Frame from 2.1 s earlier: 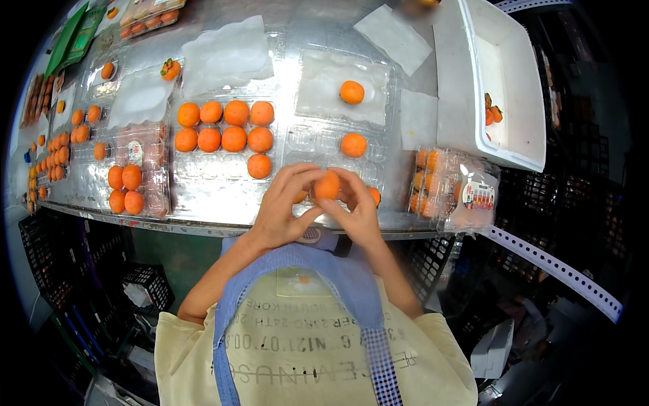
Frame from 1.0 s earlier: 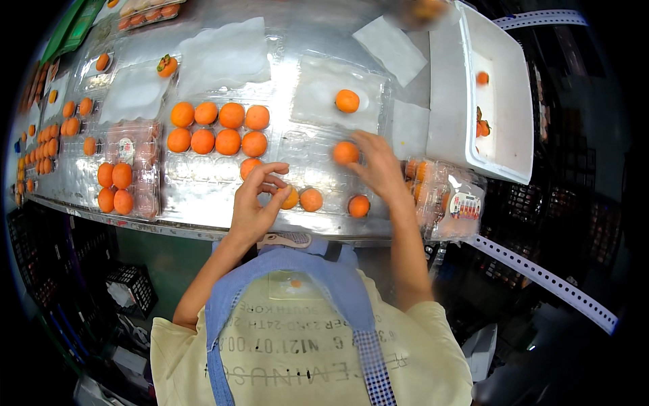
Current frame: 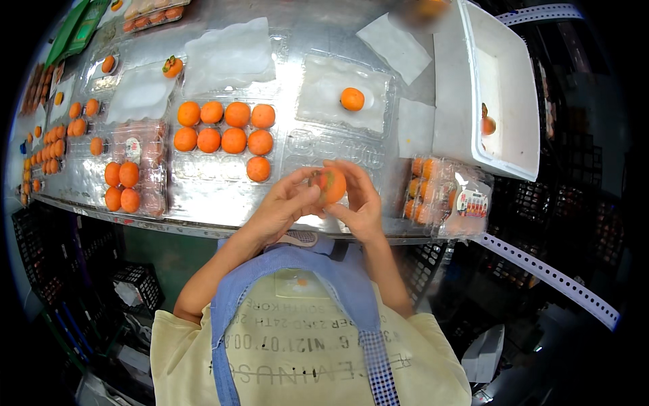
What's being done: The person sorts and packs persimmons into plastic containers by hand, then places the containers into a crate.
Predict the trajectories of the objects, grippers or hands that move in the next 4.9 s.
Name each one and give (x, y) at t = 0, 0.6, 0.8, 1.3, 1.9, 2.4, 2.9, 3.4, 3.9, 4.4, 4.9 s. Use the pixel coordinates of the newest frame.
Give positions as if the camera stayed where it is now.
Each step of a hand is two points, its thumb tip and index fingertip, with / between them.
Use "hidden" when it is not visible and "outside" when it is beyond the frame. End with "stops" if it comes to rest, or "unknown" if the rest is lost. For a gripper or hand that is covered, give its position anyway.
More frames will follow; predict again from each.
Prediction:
red-orange persimmon: (331, 186) (323, 190) (319, 185) (321, 188) (324, 190) (320, 192) (315, 182) (310, 185) (313, 183) (310, 187) (316, 211)
left hand: (315, 186)/(325, 171) (321, 210)/(320, 171) (321, 205)/(315, 169) (319, 206)/(314, 169) (319, 208)/(316, 170) (316, 207)/(319, 177) (306, 195)/(311, 163) (299, 180)/(304, 163) (298, 177)/(306, 166) (295, 178)/(307, 171) (301, 197)/(315, 196)
right hand: (325, 206)/(336, 164) (348, 179)/(329, 170) (352, 172)/(336, 162) (337, 180)/(314, 172) (345, 179)/(319, 173) (328, 181)/(319, 175) (309, 201)/(326, 165) (302, 205)/(319, 166) (326, 192)/(315, 171) (333, 181)/(316, 193) (320, 212)/(314, 187)

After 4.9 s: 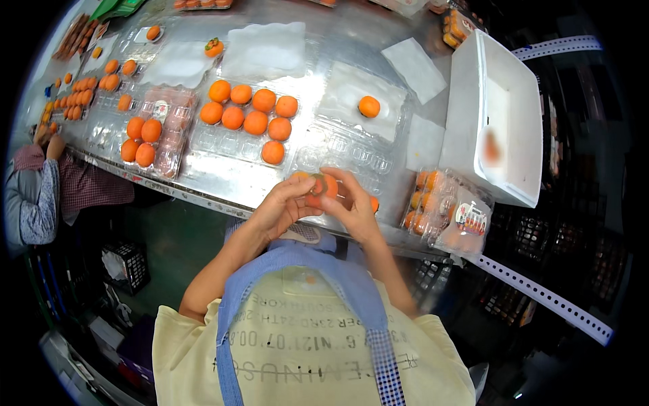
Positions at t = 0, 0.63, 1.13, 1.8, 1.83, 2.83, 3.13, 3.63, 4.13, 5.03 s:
red-orange persimmon: (322, 188) (336, 208) (518, 146) hidden hidden hidden hidden hidden hidden hidden
small orange persimmon: (374, 204) (374, 204) (374, 204) (363, 206) (364, 206) (323, 211) (447, 161) (504, 161) stops
pale orange persimmon: hidden (323, 190) (323, 190) (323, 190) (323, 190) (323, 190) (323, 190) (323, 192) (324, 192) (352, 190)
left hand: (310, 180)/(322, 184) (316, 198)/(332, 199) (304, 190)/(312, 186) (288, 186)/(293, 184) (288, 185)/(292, 183) (311, 220)/(320, 188) (300, 192)/(312, 183) (280, 177)/(285, 172) (288, 180)/(290, 174) (303, 198)/(305, 179)
right hand: (325, 198)/(323, 175) (336, 226)/(336, 189) (517, 165)/(535, 160) (364, 218)/(371, 197) (365, 218)/(372, 197) (311, 227)/(330, 194) (436, 173)/(447, 152) (328, 204)/(334, 182) (327, 203)/(331, 183) (367, 183)/(342, 184)

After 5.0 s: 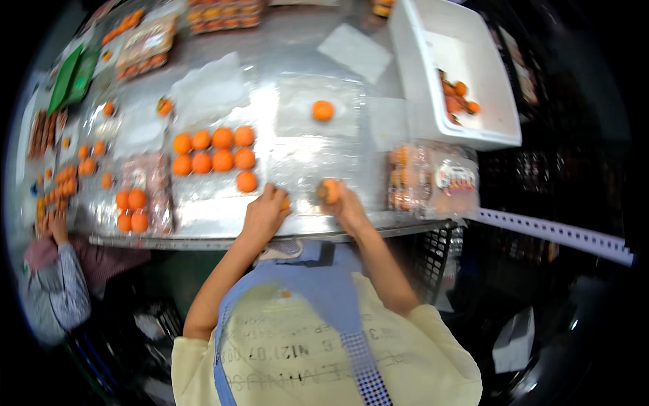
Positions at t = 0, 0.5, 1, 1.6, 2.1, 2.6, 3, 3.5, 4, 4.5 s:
pale orange persimmon: (329, 191) (359, 214) (419, 234) (436, 225) (441, 227) (467, 208) (459, 183) stops
labelled clamshell partly filled with persimmons: (446, 180) (446, 180) (450, 180) (465, 191) (465, 187) (463, 193) (465, 188) stops
left hand: (290, 212)/(285, 195) (356, 206)/(363, 178) (419, 215)/(445, 197) (457, 184)/(473, 182) (438, 207)/(457, 198) (462, 174)/(471, 172) (461, 158)/(472, 158) (463, 166)/(473, 165) stops
right hand: (341, 180)/(320, 188) (368, 209)/(350, 209) (428, 230)/(410, 223) (435, 228)/(430, 215) (445, 225)/(440, 208) (464, 215)/(463, 194) (451, 187)/(462, 172) (452, 188)/(457, 174) (450, 188)/(455, 172) (447, 186)/(456, 172)

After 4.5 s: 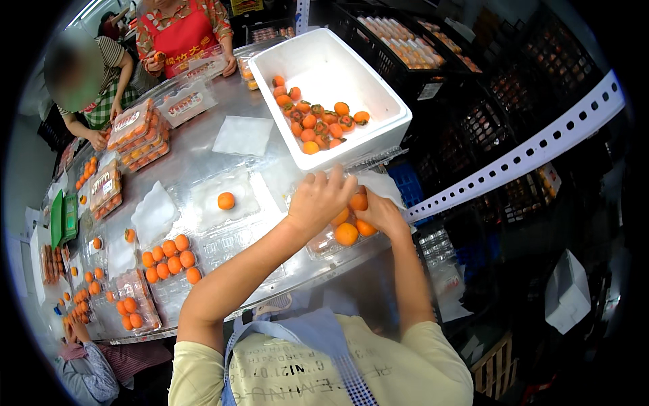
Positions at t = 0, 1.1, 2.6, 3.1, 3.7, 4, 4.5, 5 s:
yellow-orange persimmon: hidden hidden (358, 214) (301, 100) hidden hidden hidden hidden
bright orange persimmon: (226, 201) (226, 201) (226, 201) (226, 201) (226, 201) (226, 201) (230, 199) (215, 219)
clear plastic clamshell with white liner: (234, 222) (234, 222) (234, 222) (234, 222) (234, 222) (224, 197) (236, 205) (243, 239)
left hand: (336, 190)/(340, 183) (336, 184)/(335, 180) (326, 196)/(331, 188) (338, 260)/(341, 252) (305, 240)/(294, 216) (229, 188)/(210, 172) (221, 196)/(206, 186) (251, 281)/(243, 276)
right hand: (355, 209)/(362, 190) (208, 294)/(198, 276) (338, 226)/(335, 181) (374, 186)/(375, 171) (368, 212)/(365, 206) (340, 223)/(336, 218) (318, 234)/(313, 231) (260, 220)/(254, 209)

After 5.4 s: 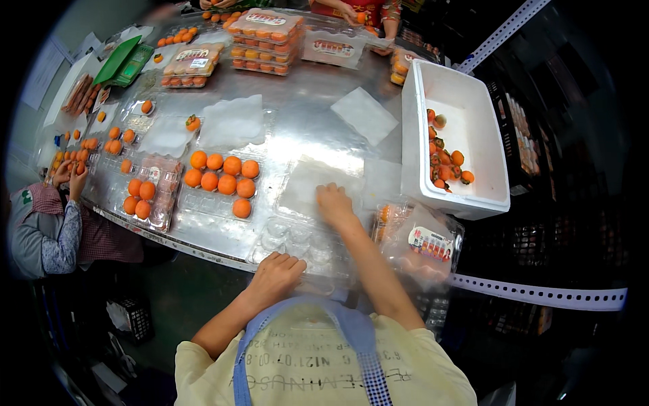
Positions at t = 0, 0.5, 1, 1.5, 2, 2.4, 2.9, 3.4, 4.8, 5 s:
bright orange persimmon: (330, 188) (337, 200) (334, 213) (328, 221) (327, 226) (329, 231) (368, 213) (457, 173) hidden hidden
clear plastic clamshell with white liner: (312, 221) (309, 217) (313, 187) (313, 187) (313, 187) (313, 187) (313, 187) (313, 187) (285, 234) (297, 258)
left hand: (296, 279)/(297, 273) (304, 261)/(303, 252) (298, 208)/(301, 188) (322, 238)/(320, 205) (321, 244)/(313, 221) (320, 246)/(313, 230) (330, 239)/(322, 211) (304, 235)/(297, 220) (253, 239)/(264, 226) (262, 255)/(278, 238)
right hand: (319, 205)/(320, 184) (325, 221)/(333, 181) (319, 232)/(338, 194) (326, 242)/(342, 204) (322, 244)/(334, 202) (325, 241)/(327, 207) (370, 217)/(371, 193) (449, 173)/(462, 155) (294, 286)/(332, 281) (296, 315)/(329, 318)

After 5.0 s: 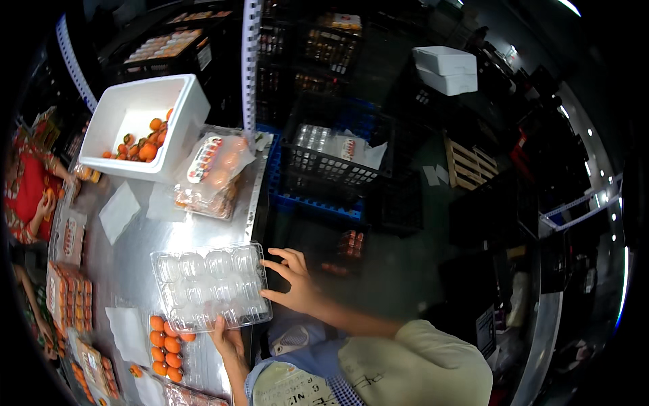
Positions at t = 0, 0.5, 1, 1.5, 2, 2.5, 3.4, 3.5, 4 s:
clear plastic clamshell with white liner: (212, 288) (322, 240) (353, 219) (379, 150) (370, 112) (340, 120) (323, 154) stops
left hand: (219, 318)/(209, 302) (298, 274)/(302, 254) (330, 244)/(346, 228) (326, 195)/(346, 191) (349, 152)/(318, 144) (354, 149)/(349, 153) (348, 185)/(342, 182) (343, 198)/(339, 196) (334, 227)/(331, 228)
right hand: (264, 293)/(265, 261) (352, 295)/(351, 266) (372, 262)/(365, 237) (382, 196)/(379, 178) (402, 118)/(386, 107) (358, 97)/(352, 97) (317, 152)/(313, 139) (319, 160)/(314, 148) (319, 161)/(316, 150)

